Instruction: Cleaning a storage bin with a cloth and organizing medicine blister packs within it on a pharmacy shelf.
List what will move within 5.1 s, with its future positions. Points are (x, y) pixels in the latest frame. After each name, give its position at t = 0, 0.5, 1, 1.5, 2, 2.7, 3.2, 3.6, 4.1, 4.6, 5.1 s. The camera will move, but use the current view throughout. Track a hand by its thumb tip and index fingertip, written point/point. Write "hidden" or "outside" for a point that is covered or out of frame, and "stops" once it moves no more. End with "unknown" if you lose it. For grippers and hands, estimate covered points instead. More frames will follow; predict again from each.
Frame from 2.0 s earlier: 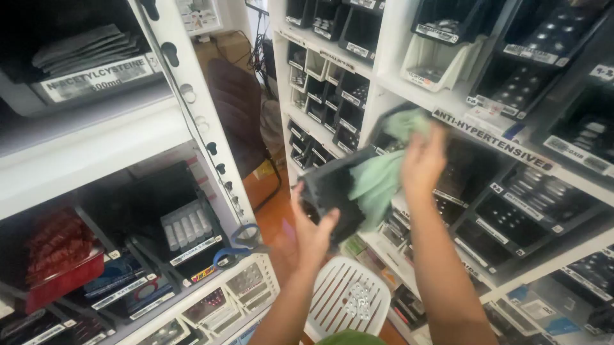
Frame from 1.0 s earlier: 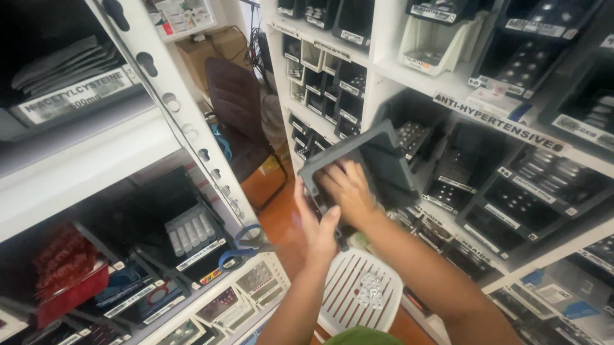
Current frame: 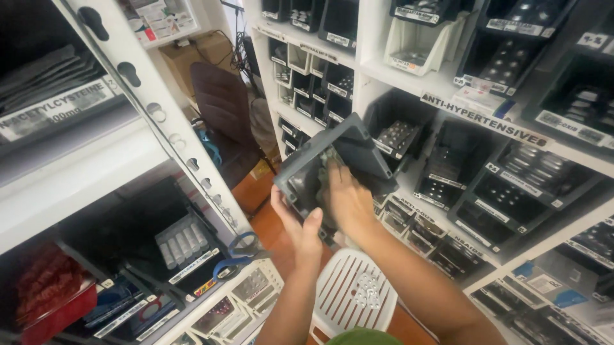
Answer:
empty dark gray storage bin: (336, 174) (343, 166) (324, 140) (352, 148) (349, 144) (344, 138) (343, 146) (357, 169) (333, 183) (360, 165) (347, 154)
light green cloth: (329, 168) (315, 175) (308, 165) (338, 212) (350, 170) (340, 128) (324, 164) (324, 169) (347, 144) (341, 177) (349, 188)
left hand: (320, 207)/(276, 180) (320, 198)/(280, 169) (298, 168)/(265, 142) (322, 160)/(300, 124) (323, 160)/(291, 121) (328, 168)/(288, 125) (320, 187)/(281, 144) (324, 190)/(303, 163) (334, 196)/(298, 171) (345, 201)/(306, 166) (346, 210)/(303, 162)
right hand: (330, 190)/(332, 163) (313, 192)/(306, 173) (312, 195)/(308, 176) (340, 215)/(332, 202) (324, 184)/(319, 181) (333, 143)/(334, 135) (316, 157)/(323, 145) (326, 159)/(329, 155) (363, 141)/(377, 138) (340, 154)/(349, 146) (321, 177)/(327, 163)

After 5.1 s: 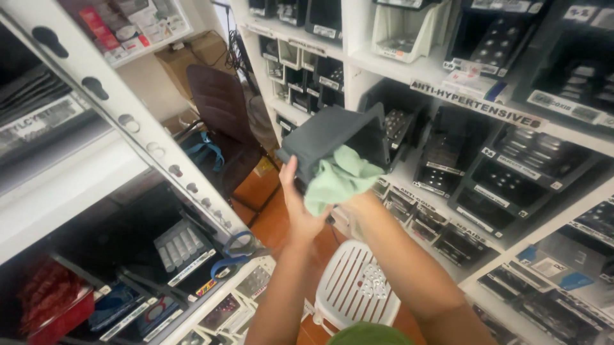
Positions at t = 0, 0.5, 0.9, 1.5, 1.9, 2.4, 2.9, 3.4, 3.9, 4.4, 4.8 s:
empty dark gray storage bin: (334, 146) (322, 191) (336, 185) (328, 162) (331, 163) (323, 134) (339, 145) (320, 133) (320, 135) (323, 167) (345, 158)
light green cloth: (341, 179) (313, 120) (324, 155) (335, 134) (351, 149) (336, 170) (326, 132) (312, 184) (362, 129) (350, 150) (390, 155)
left hand: (337, 203)/(290, 158) (296, 166)/(278, 154) (314, 170)/(290, 150) (308, 155)/(284, 125) (315, 158)/(292, 121) (299, 147)/(268, 118) (308, 166)/(279, 136) (294, 169)/(259, 134) (315, 185)/(266, 146) (337, 201)/(297, 154) (286, 170)/(271, 158)
right hand: (312, 171)/(316, 156) (327, 165)/(315, 154) (320, 188)/(324, 186) (329, 161)/(326, 148) (347, 171)/(347, 170) (328, 190)/(327, 185) (305, 147)/(297, 133) (322, 194)/(308, 167) (365, 138)/(378, 98) (334, 162)/(340, 122) (384, 147)/(389, 137)

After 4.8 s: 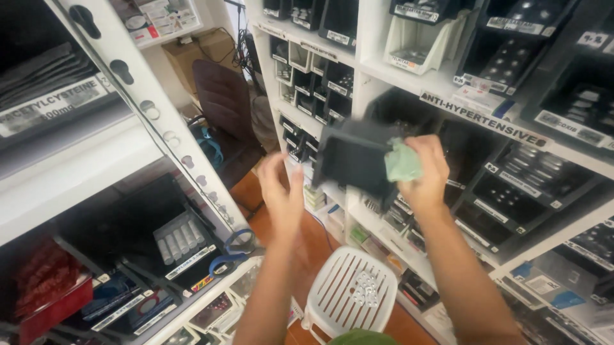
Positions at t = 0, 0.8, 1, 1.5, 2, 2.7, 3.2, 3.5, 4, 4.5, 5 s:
empty dark gray storage bin: (357, 161) (338, 153) (335, 147) (332, 151) (325, 152) (322, 160) (351, 156) (316, 170) (329, 189) (312, 155) (320, 145)
light green cloth: (402, 161) (341, 178) (334, 187) (339, 187) (392, 165) (359, 180) (328, 178) (388, 186) (425, 122) (446, 123) (378, 155)
left hand: (299, 168)/(285, 154) (321, 165)/(332, 157) (303, 164)/(330, 156) (306, 161)/(324, 153) (299, 182)/(310, 167) (281, 198)/(288, 182) (325, 206)/(324, 186) (288, 208)/(289, 195) (289, 229)/(294, 219) (253, 190)/(267, 176) (276, 180)/(285, 172)
right hand: (396, 153)/(402, 143) (320, 189)/(322, 154) (322, 207)/(318, 170) (358, 181)/(366, 161) (378, 174)/(392, 151) (344, 191)/(356, 153) (317, 218)/(312, 154) (376, 192)/(376, 162) (419, 124)/(418, 110) (459, 122)/(447, 121) (374, 167)/(374, 162)

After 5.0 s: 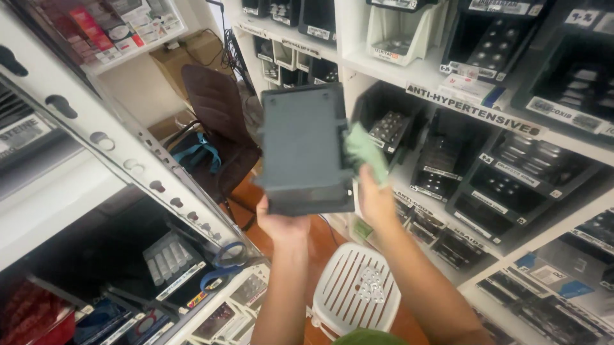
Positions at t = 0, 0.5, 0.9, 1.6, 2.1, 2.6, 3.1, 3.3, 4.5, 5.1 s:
empty dark gray storage bin: (305, 149) (305, 159) (327, 156) (318, 160) (334, 200) (364, 235) (379, 292) (383, 303) (442, 313) (435, 315)
light green cloth: (366, 153) (324, 212) (349, 165) (369, 158) (388, 152) (420, 289) (438, 302) (443, 305) (490, 325) outside
stacked dark bins holding blister packs: (389, 125) (389, 125) (389, 125) (389, 125) (389, 125) (389, 125) (389, 125) (389, 125) (387, 140) (373, 149)
left hand: (264, 189)/(272, 179) (270, 190)/(283, 184) (289, 186)/(296, 178) (282, 197)/(287, 194) (273, 215)/(281, 210) (313, 222)/(317, 216) (355, 242)/(359, 240) (362, 251)/(368, 246) (364, 156)/(359, 150) (345, 183)/(345, 178)
right hand: (363, 166)/(363, 160) (341, 241)/(316, 204) (318, 210)/(326, 160) (373, 181)/(368, 175) (404, 136)/(385, 158) (409, 264)/(412, 253) (422, 268)/(408, 275) (420, 274)/(411, 279) (480, 335)/(475, 320) (469, 332)/(464, 327)

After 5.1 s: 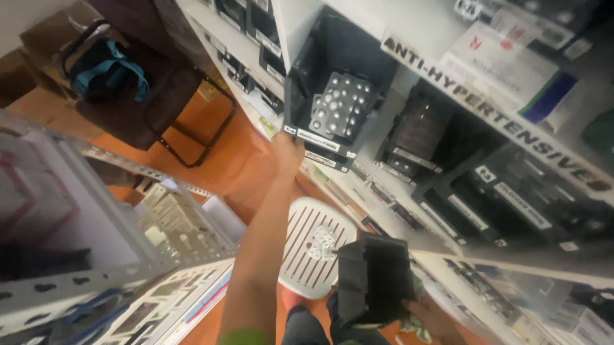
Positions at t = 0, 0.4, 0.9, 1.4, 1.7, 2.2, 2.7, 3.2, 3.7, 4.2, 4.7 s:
empty dark gray storage bin: (374, 280) (384, 298) (386, 307) (389, 312) (387, 311) (380, 309) (309, 271) (251, 266) (235, 265) (249, 261) (262, 259)
light green cloth: (414, 321) (422, 339) outside outside outside outside (347, 303) (295, 291) (277, 288) (302, 288) (347, 316)
stacked dark bins holding blister packs: (336, 96) (288, 148) (271, 238) (277, 246) (278, 246) (274, 247) (269, 255) (261, 260) (257, 247) (283, 257) (283, 257)
left hand: (295, 138)/(296, 130) (263, 197)/(265, 198) (260, 242)/(259, 238) (275, 271)/(270, 264) (281, 263)/(273, 253) (278, 275)/(266, 264) (237, 290)/(235, 280) (239, 276)/(239, 268) (226, 277)/(229, 267) (230, 275)/(225, 263) (252, 277)/(239, 263)
right hand: (402, 301)/(399, 292) (412, 326)/(409, 320) (404, 339)/(406, 329) outside (402, 342)/(403, 334) (396, 342)/(400, 342) (332, 296)/(346, 284) (272, 279)/(292, 258) (259, 278)/(276, 257) (285, 261)/(312, 249) (346, 305)/(359, 290)

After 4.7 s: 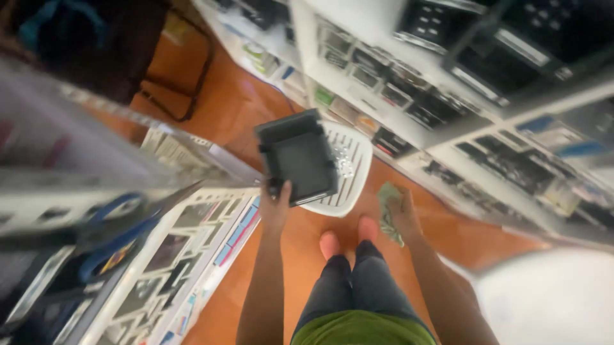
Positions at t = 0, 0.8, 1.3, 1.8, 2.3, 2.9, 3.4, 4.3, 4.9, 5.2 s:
empty dark gray storage bin: (297, 158) (305, 145) stops
light green cloth: (390, 211) (392, 225) (404, 243) (393, 232) (381, 201) (372, 192) (378, 187) (389, 178) (402, 194) (382, 207)
small pile of silver blister packs: (342, 161) (342, 161) (340, 156) (339, 158) (339, 162) (339, 162) (339, 162) (347, 175) (359, 168) (355, 163)
left hand: (287, 183)/(269, 174) (369, 184)/(351, 172) (352, 173)/(331, 169) (347, 172)/(337, 168) (369, 184)/(371, 188) (355, 180)/(356, 186) (353, 177)/(364, 175) (356, 193)/(357, 193) (352, 182)/(358, 181) (359, 175)/(339, 169)
right hand: (388, 199)/(398, 185) (385, 214)/(385, 213) (395, 234)/(395, 232) (384, 225)/(384, 221) (383, 183)/(377, 185) (367, 186)/(369, 184) (365, 182)/(362, 173) (355, 177)/(359, 170) (368, 183)/(382, 185) (369, 192)/(377, 194)

